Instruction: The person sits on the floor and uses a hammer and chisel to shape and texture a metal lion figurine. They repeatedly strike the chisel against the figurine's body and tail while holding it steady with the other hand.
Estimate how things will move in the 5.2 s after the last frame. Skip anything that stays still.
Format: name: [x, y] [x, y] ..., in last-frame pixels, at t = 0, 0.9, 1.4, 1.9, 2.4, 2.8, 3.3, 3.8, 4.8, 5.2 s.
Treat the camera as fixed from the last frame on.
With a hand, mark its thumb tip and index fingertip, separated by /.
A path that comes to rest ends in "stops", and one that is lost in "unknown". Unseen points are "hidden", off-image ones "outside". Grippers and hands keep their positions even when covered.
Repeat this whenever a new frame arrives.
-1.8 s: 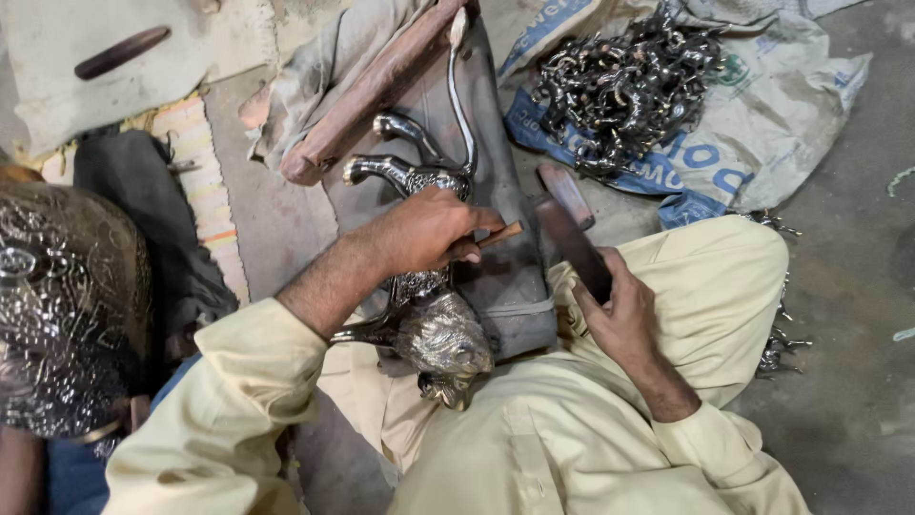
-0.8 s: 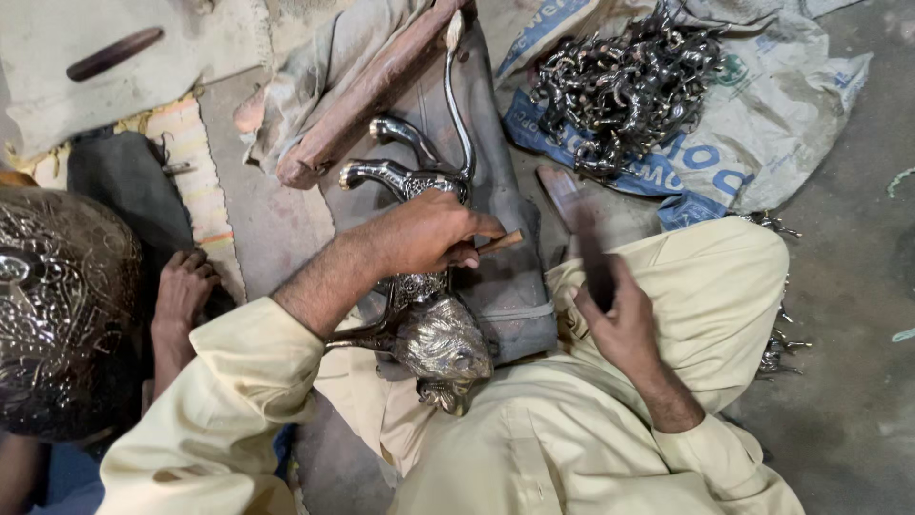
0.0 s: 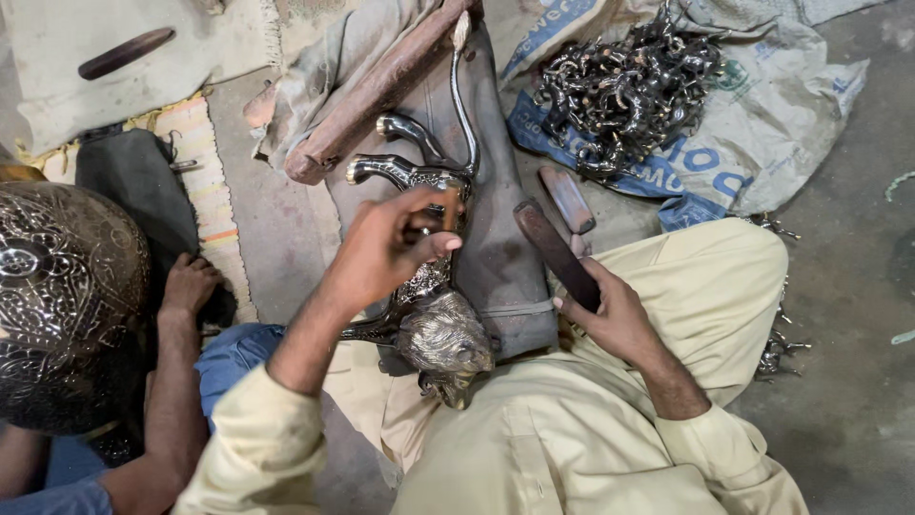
dark wooden mallet stick: [563, 262] [557, 168] [564, 160] [546, 156] [595, 153] [584, 180] [585, 170] [586, 154] [570, 191] [591, 180]
small brown chisel: [450, 215] [423, 241] [433, 236] [437, 237] [432, 230] [451, 232] [454, 230] [458, 235] [460, 230] [466, 230]
left hand: [454, 244]/[453, 201] [439, 251]/[425, 221] [438, 254]/[426, 224] [439, 256]/[430, 222] [437, 244]/[424, 216] [455, 251]/[450, 216] [458, 251]/[450, 218] [459, 250]/[456, 215] [465, 250]/[460, 213] [468, 253]/[463, 220]
right hand: [559, 302]/[569, 274] [561, 168]/[538, 143] [562, 168]/[546, 142] [574, 167]/[564, 140] [594, 170]/[573, 145] [588, 198]/[577, 166] [587, 183]/[577, 153] [600, 181]/[590, 147] [590, 214]/[580, 176] [597, 184]/[590, 155]

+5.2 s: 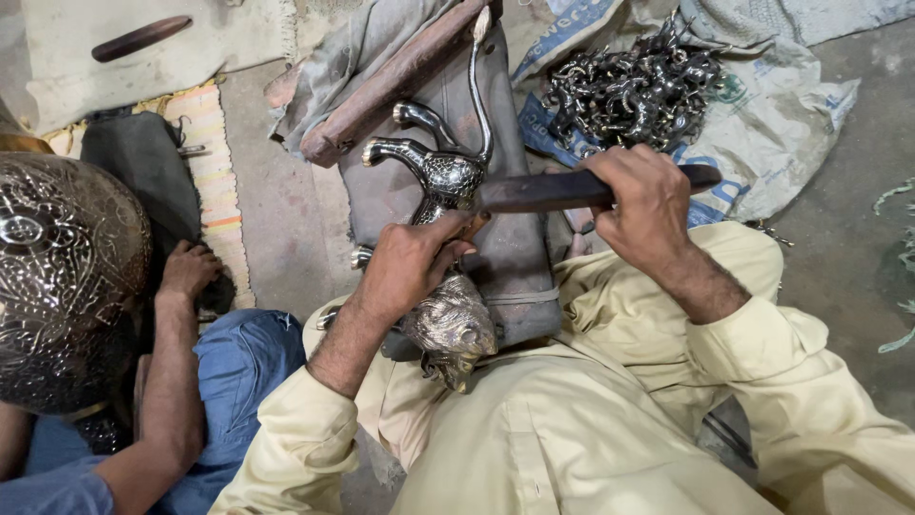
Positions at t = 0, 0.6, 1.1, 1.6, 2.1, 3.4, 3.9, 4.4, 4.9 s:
dark wooden mallet stick: [593, 187] [592, 187] [613, 188] [584, 191] [594, 177] [573, 203] [541, 183] [573, 153] [583, 153]
small brown chisel: [473, 227] [470, 228] [475, 225] [462, 222] [469, 230] [413, 228] [431, 235] [430, 242] [433, 245]
left hand: [473, 250]/[470, 218] [471, 252]/[466, 222] [474, 250]/[471, 216] [466, 246]/[459, 215] [472, 253]/[467, 220] [431, 239]/[413, 212] [449, 239]/[428, 225] [452, 242]/[431, 229] [453, 246]/[435, 235]
right hand: [599, 192]/[593, 163] [591, 193]/[590, 164] [615, 199]/[598, 168] [603, 214]/[593, 178] [605, 188]/[586, 164] [588, 231]/[586, 205] [561, 183]/[556, 160] [562, 161]/[549, 136] [570, 164]/[549, 144]

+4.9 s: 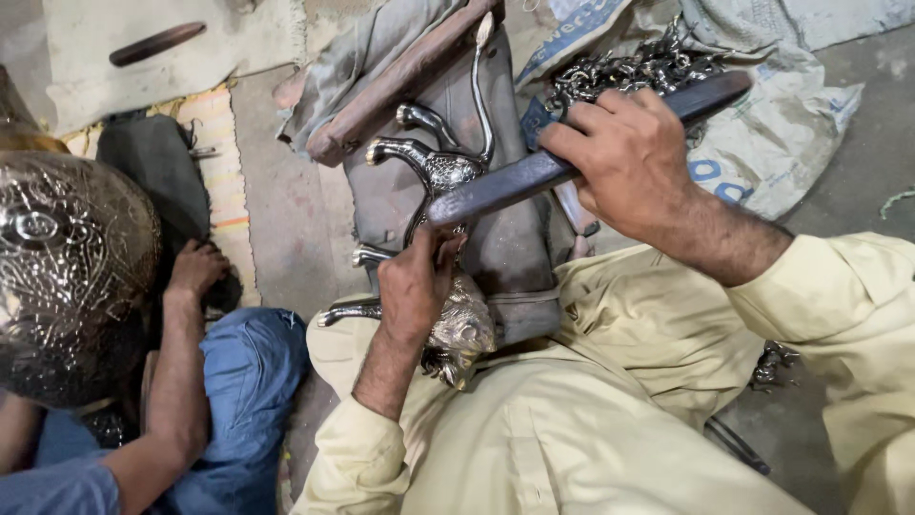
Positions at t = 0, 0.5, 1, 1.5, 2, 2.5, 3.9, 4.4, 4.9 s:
dark wooden mallet stick: [586, 149] [576, 154] [595, 150] [657, 286] [574, 295] [535, 306] [612, 277] [605, 197] [610, 129]
small brown chisel: [436, 242] [437, 242] [430, 236] [319, 255] [318, 257] [320, 259] [418, 203] [483, 188] [476, 185]
left hand: [456, 243]/[438, 231] [456, 243]/[438, 227] [447, 241]/[432, 227] [342, 257]/[322, 247] [333, 259]/[324, 250] [335, 263]/[324, 256] [441, 226]/[427, 189] [491, 212]/[479, 173] [485, 207]/[471, 172]
right hand: [573, 160]/[553, 140] [575, 167]/[559, 138] [577, 152]/[559, 143] [625, 286]/[627, 280] [551, 313]/[549, 297] [514, 326]/[515, 314] [592, 286]/[578, 273] [599, 239]/[600, 205] [623, 144]/[598, 100]

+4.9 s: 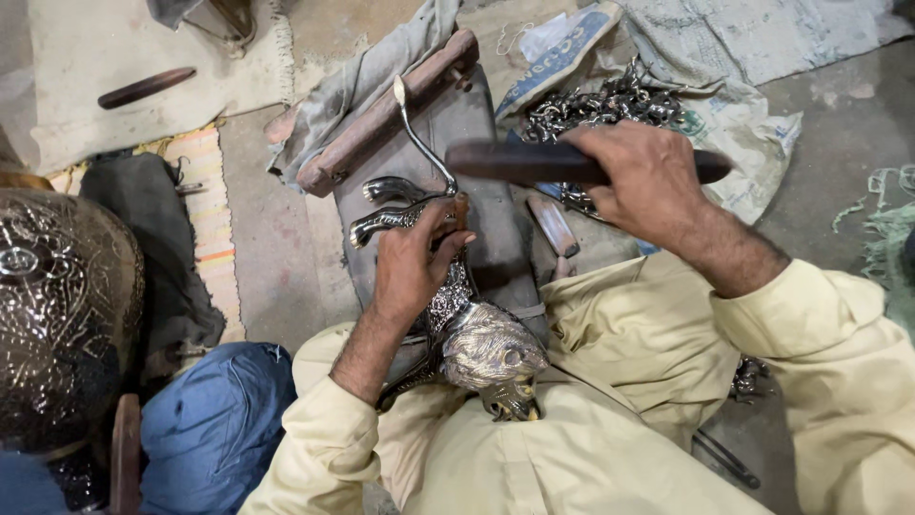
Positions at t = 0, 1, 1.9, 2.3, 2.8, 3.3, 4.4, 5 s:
dark wooden mallet stick: [583, 162] [577, 157] [572, 142] [574, 165] [581, 169] [594, 195] [590, 191] [600, 200]
small brown chisel: [460, 215] [463, 214] [469, 212] [473, 211] [479, 215] [484, 217] [478, 226] [479, 229]
left hand: [469, 235]/[455, 202] [472, 233]/[461, 196] [477, 233]/[464, 196] [477, 236]/[469, 199] [478, 242]/[475, 203] [482, 246]/[479, 210] [476, 253]/[477, 218] [474, 258]/[477, 221]
right hand: [595, 175]/[571, 136] [597, 173]/[580, 136] [591, 187]/[587, 149] [598, 194]/[592, 157] [594, 199]/[598, 167] [602, 212]/[598, 180] [599, 205]/[584, 172] [601, 209]/[598, 176]

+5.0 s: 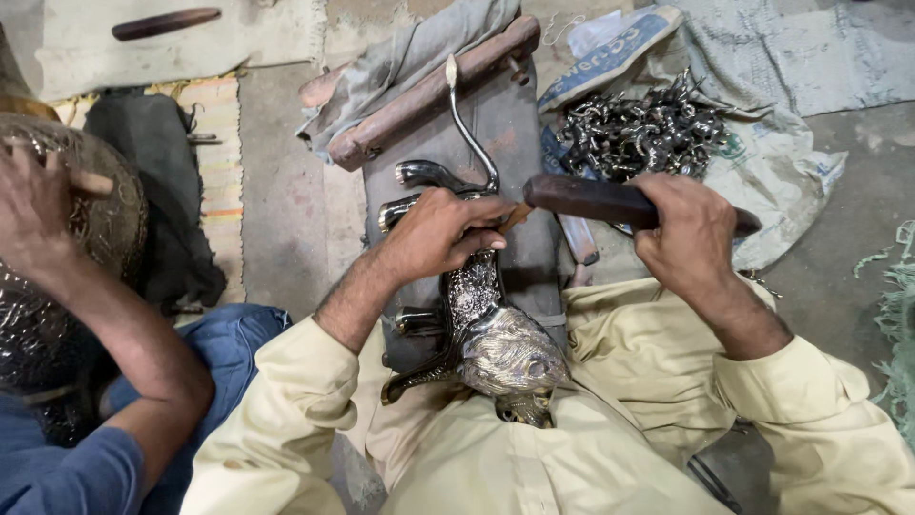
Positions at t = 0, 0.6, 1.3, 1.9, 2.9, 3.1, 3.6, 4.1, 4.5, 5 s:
dark wooden mallet stick: [636, 206] [619, 173] [632, 177] [653, 157] [640, 195] [647, 194] [642, 188] [611, 154] [612, 146] [623, 130]
small brown chisel: [512, 219] [505, 218] [506, 219] [501, 225] [500, 224] stops
left hand: [502, 247]/[511, 210] [497, 245]/[508, 202] [493, 249]/[505, 209] [489, 250]/[505, 206] [488, 255]/[502, 209] [488, 254]/[502, 208] [481, 255]/[497, 209] stops
right hand: [636, 216]/[639, 181] [639, 200]/[628, 168] [628, 204]/[636, 178] [636, 206]/[640, 176] [648, 205]/[634, 170] [645, 200]/[646, 171] [652, 202]/[638, 170] [644, 182]/[621, 146] [630, 170]/[623, 136] [624, 179]/[629, 145]

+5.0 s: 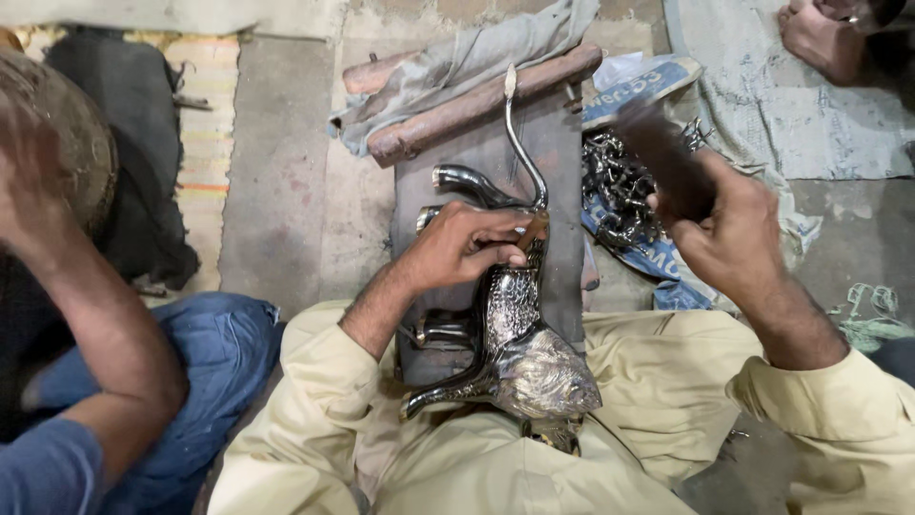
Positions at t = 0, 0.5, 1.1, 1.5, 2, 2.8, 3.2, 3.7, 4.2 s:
dark wooden mallet stick: [672, 164] [675, 202] [673, 172] [664, 187] [665, 194] [658, 288] [664, 313] [708, 174] [673, 187]
small brown chisel: [532, 232] [535, 230] [530, 232] [531, 233] [531, 228] [427, 247] [480, 216] [540, 220] [540, 224]
left hand: [518, 257]/[531, 217] [519, 259]/[532, 216] [514, 255]/[531, 212] [515, 256]/[529, 214] [521, 257]/[527, 215] [445, 269]/[439, 237] [484, 244]/[493, 207] [523, 248]/[539, 205] [523, 255]/[540, 211]
right hand: [665, 209]/[675, 179] [674, 214]/[685, 185] [679, 208]/[676, 176] [685, 207]/[675, 175] [680, 213]/[675, 175] [627, 310]/[634, 299] [641, 322]/[630, 303] [662, 232]/[682, 202] [686, 212]/[701, 176]

